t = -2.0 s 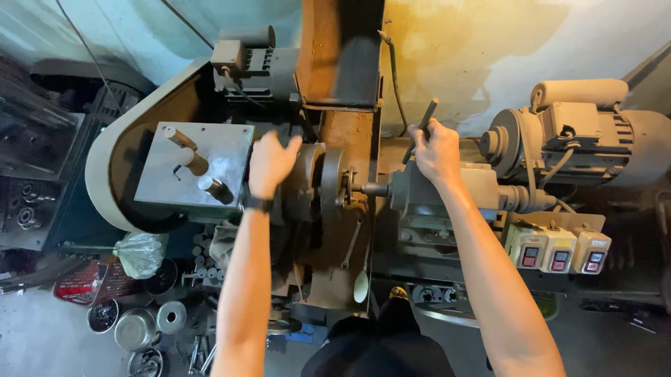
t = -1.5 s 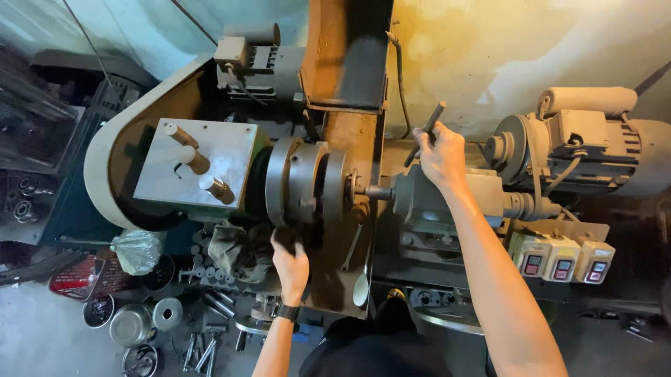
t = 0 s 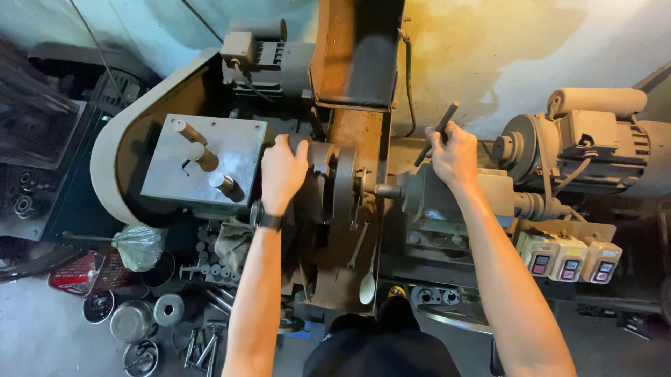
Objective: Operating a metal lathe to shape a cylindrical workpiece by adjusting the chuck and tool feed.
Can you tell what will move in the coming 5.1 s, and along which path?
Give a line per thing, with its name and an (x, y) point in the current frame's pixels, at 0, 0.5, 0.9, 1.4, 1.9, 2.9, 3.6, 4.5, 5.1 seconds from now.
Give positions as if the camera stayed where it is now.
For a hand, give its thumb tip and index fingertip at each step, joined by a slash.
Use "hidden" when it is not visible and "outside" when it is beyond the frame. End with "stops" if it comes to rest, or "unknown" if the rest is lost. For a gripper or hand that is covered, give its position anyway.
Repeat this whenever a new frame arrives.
T-handle chuck key: (437, 133) (373, 118) (370, 124) (440, 129) (438, 132) (439, 133) (382, 107) (443, 138) (443, 137)
left hand: (304, 141)/(286, 139) (308, 139)/(288, 144) (309, 140)/(292, 150) (294, 200)/(271, 185) (309, 134)/(291, 119) (305, 140)/(287, 135) (307, 138)/(289, 146) (308, 246)/(288, 228) (302, 156)/(286, 151)
right hand: (431, 131)/(431, 133) (365, 112)/(369, 124) (360, 124)/(366, 137) (435, 134)/(437, 134) (429, 137)/(432, 135) (428, 139)/(435, 137) (384, 100)/(380, 103) (432, 139)/(439, 141) (432, 138)/(439, 141)

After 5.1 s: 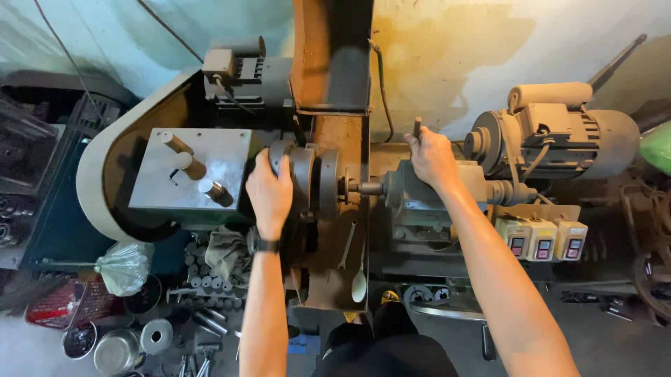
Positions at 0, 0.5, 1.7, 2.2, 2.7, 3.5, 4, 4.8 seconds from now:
curved green hinged chuck guard: (331, 57) (331, 57) (331, 57) outside (328, 11) (312, 198) (312, 185) (312, 185)
left hand: (288, 160)/(271, 156) (282, 218)/(257, 206) (271, 141)/(267, 125) outside outside (297, 288)/(269, 274) (229, 317)/(241, 324) (299, 338)/(297, 339)
right hand: (408, 136)/(414, 138) (408, 138)/(410, 140) (359, 271)/(346, 259) (425, 187)/(420, 173) (419, 187)/(422, 179) (336, 324)/(330, 318) (328, 323)/(325, 317) (313, 315)/(311, 311)

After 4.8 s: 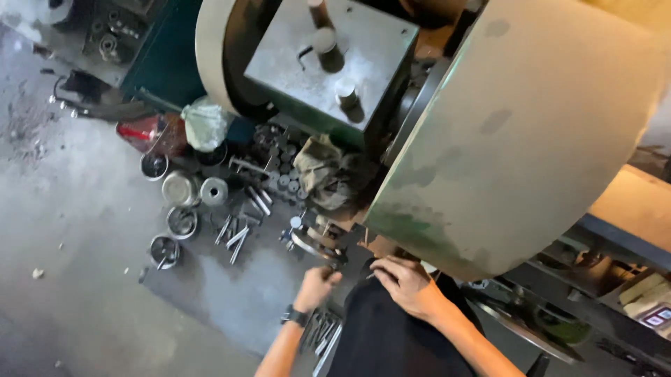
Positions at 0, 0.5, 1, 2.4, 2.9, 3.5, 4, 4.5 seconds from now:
small steel handwheel: (318, 247) (320, 247) (322, 249) (324, 267) stops
left hand: (337, 275)/(333, 274) (341, 276)/(340, 269) (310, 242)/(289, 238) (278, 230)/(274, 228) (623, 322)/(635, 284) (642, 293)/(666, 269) (666, 333)/outside (323, 281)/(325, 286)
right hand: (377, 275)/(375, 269) (372, 274)/(371, 266) (372, 268)/(371, 262) (399, 284)/(399, 277) outside (654, 300)/outside outside (519, 346)/(515, 336)

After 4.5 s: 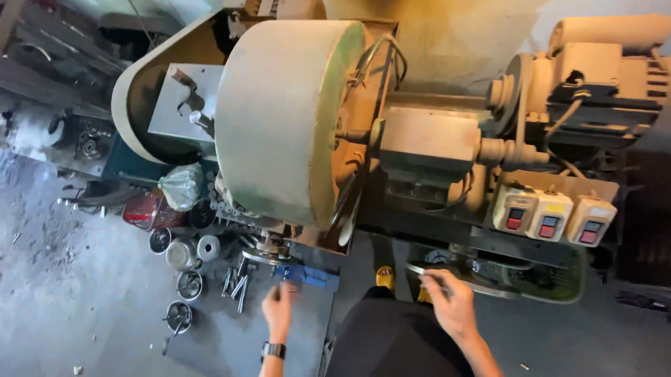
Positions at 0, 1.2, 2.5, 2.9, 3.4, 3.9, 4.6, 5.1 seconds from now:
small steel handwheel: (270, 259) (270, 259) (267, 261) (285, 258) stops
left hand: (286, 283)/(292, 288) (268, 254)/(269, 256) (256, 250)/(257, 253) (272, 247)/(263, 254) (272, 246)/(264, 254) (272, 245)/(265, 253) (271, 246)/(272, 255) (273, 247)/(275, 254)
right hand: (428, 279)/(425, 273) (342, 99)/(350, 106) (359, 226)/(362, 222) (336, 297)/(331, 264) (337, 298)/(333, 264) stops

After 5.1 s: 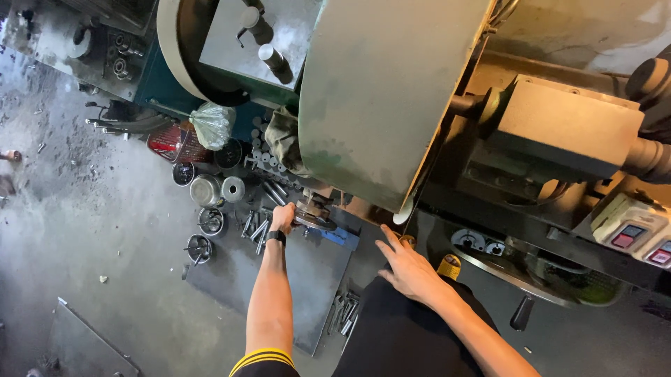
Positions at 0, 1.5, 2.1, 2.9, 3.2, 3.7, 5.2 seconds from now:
small steel handwheel: (309, 220) (309, 250) stops
large handwheel with black crank handle: (512, 278) (499, 272) (514, 274) (507, 274) (512, 278) (501, 270) (507, 272)
sliding tool spindle carriage with motor: (566, 126) (552, 125) (553, 120) (546, 122) (550, 126) (544, 122) (542, 123)
left hand: (293, 204)/(294, 212) (556, 199)/(585, 151) (544, 193)/(579, 148) stops
right hand: (379, 277)/(378, 242) (531, 293)/(533, 301) (456, 270)/(456, 276) (448, 266)/(450, 277) (456, 273)/(459, 281) (531, 294)/(533, 305) (438, 262)/(438, 271)

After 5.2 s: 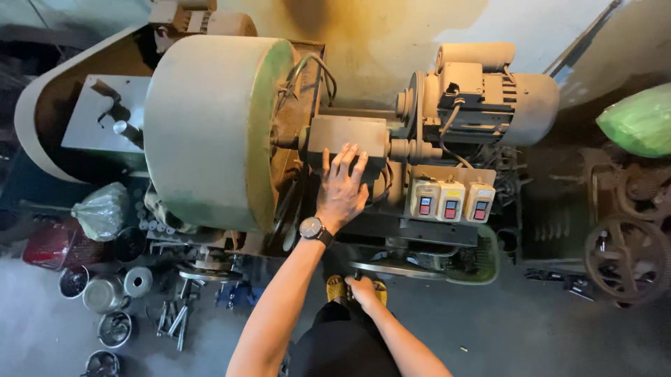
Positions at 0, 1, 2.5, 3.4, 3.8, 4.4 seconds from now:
right hand: (346, 278)/(348, 286) (352, 280)/(357, 288) (409, 288)/(413, 293) (352, 280)/(355, 287) (424, 287)/(428, 296) (347, 279)/(349, 286)

